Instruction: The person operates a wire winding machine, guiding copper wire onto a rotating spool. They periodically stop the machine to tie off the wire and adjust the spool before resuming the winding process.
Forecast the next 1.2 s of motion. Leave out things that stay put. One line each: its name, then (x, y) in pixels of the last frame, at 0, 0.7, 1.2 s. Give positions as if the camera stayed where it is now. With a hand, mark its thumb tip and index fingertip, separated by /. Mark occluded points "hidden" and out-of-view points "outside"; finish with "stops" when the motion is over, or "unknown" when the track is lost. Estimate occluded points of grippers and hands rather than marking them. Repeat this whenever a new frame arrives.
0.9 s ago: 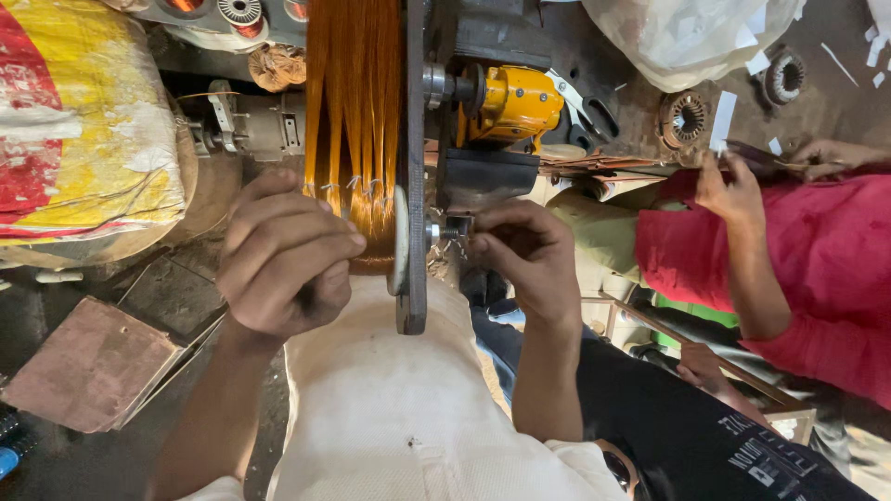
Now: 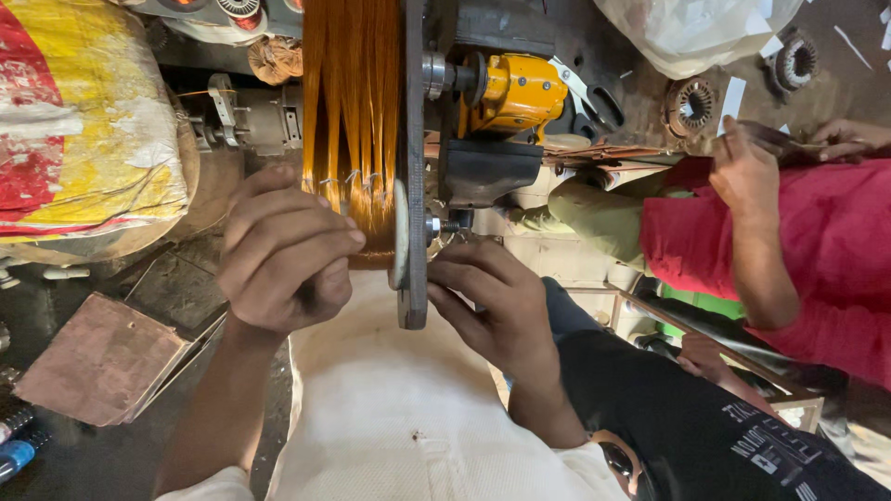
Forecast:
left hand: (353, 252)/(352, 237) (348, 257)/(350, 243) (348, 271)/(349, 256)
right hand: (438, 287)/(444, 270) (464, 275)/(443, 268) (442, 249)/(437, 251)

